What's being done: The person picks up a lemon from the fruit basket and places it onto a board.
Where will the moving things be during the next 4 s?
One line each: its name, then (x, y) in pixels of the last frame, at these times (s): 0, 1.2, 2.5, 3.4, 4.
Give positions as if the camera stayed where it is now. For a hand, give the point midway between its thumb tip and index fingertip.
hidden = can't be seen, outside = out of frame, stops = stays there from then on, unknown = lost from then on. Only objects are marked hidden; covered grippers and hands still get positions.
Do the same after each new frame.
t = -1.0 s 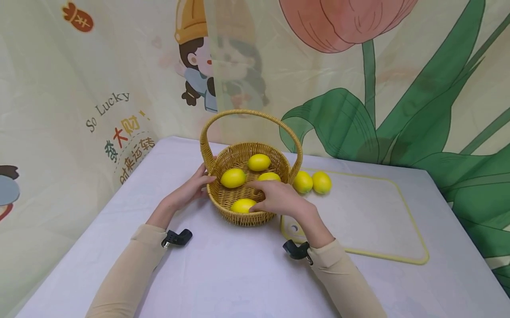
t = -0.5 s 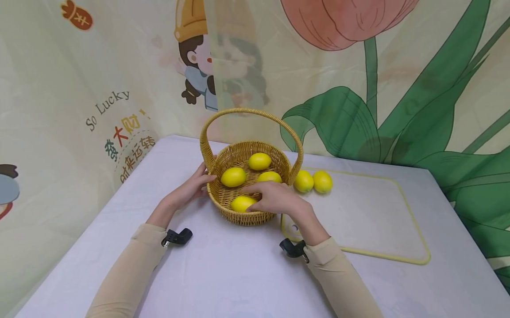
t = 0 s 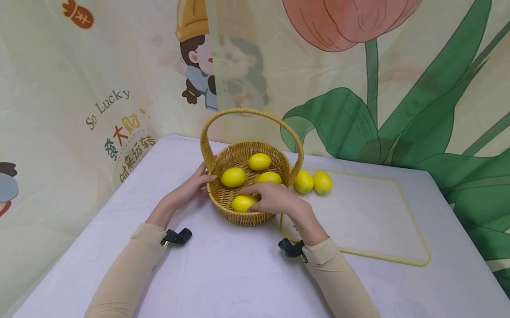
yellow lemon: (244, 204) (248, 200) (257, 189) (267, 182) (281, 174)
right hand: (241, 202) (244, 200) (254, 192) (263, 184) (274, 177)

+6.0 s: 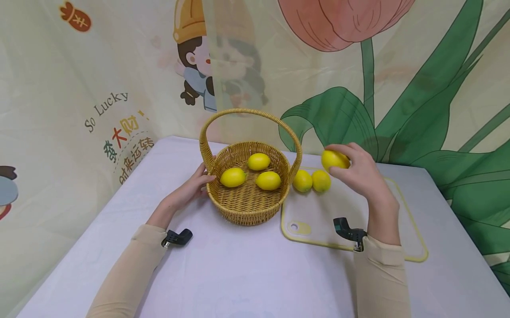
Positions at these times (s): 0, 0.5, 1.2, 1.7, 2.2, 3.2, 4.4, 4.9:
yellow lemon: (335, 161) (339, 165) (342, 172) (343, 176) (343, 182) stops
right hand: (329, 158) (334, 162) (338, 167) (338, 170) (338, 175) (335, 176) (345, 167) (338, 165)

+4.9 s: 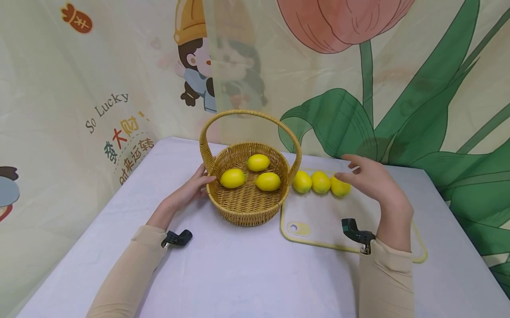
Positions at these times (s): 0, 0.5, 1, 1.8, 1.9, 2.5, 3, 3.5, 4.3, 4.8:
yellow lemon: (268, 182) (268, 182) (268, 182) (268, 182) (268, 182) (268, 182) (268, 182) (264, 182) (259, 187) (258, 189)
right hand: (337, 166) (322, 170) (305, 179) (281, 187) (276, 187) (261, 188) (257, 189) (255, 188) stops

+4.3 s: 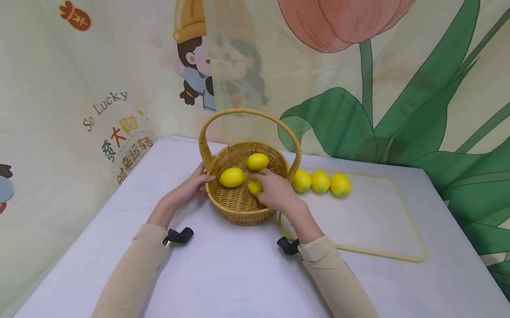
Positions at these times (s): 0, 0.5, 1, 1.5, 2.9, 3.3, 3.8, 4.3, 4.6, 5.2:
yellow lemon: (258, 186) (257, 188) (257, 189) (256, 189) (272, 182) (283, 179) (299, 181) (311, 184) (316, 189) (313, 198)
right hand: (254, 185) (251, 188) (249, 190) (246, 189) (262, 183) (272, 179) (288, 180) (303, 185) (306, 187) (302, 195)

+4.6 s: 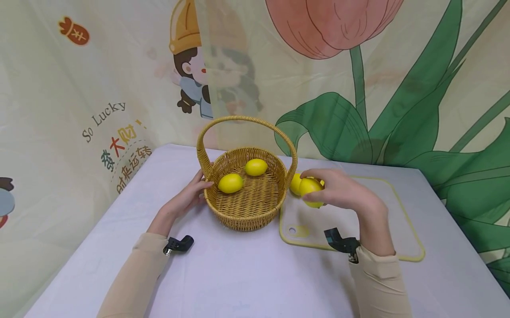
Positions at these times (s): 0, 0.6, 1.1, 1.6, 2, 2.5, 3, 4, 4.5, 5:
yellow lemon: (312, 192) (309, 201) (306, 207) (303, 210) stops
right hand: (302, 190) (299, 198) (296, 205) (293, 208) (292, 208) (294, 207) (292, 204) (296, 199) (284, 198) (265, 197)

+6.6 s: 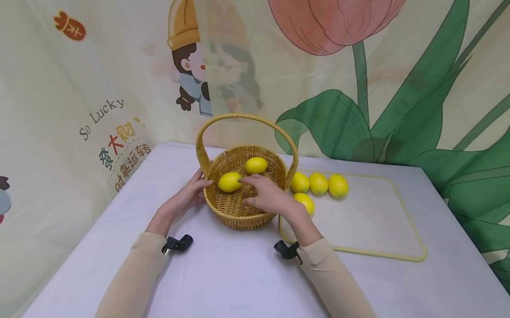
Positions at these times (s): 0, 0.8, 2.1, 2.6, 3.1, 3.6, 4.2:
yellow lemon: (230, 182) (231, 182) (227, 195) (225, 202) (226, 203) (229, 204) (233, 201)
right hand: (239, 192) (230, 188) (225, 197) (219, 201) (220, 204) (220, 205) (224, 202)

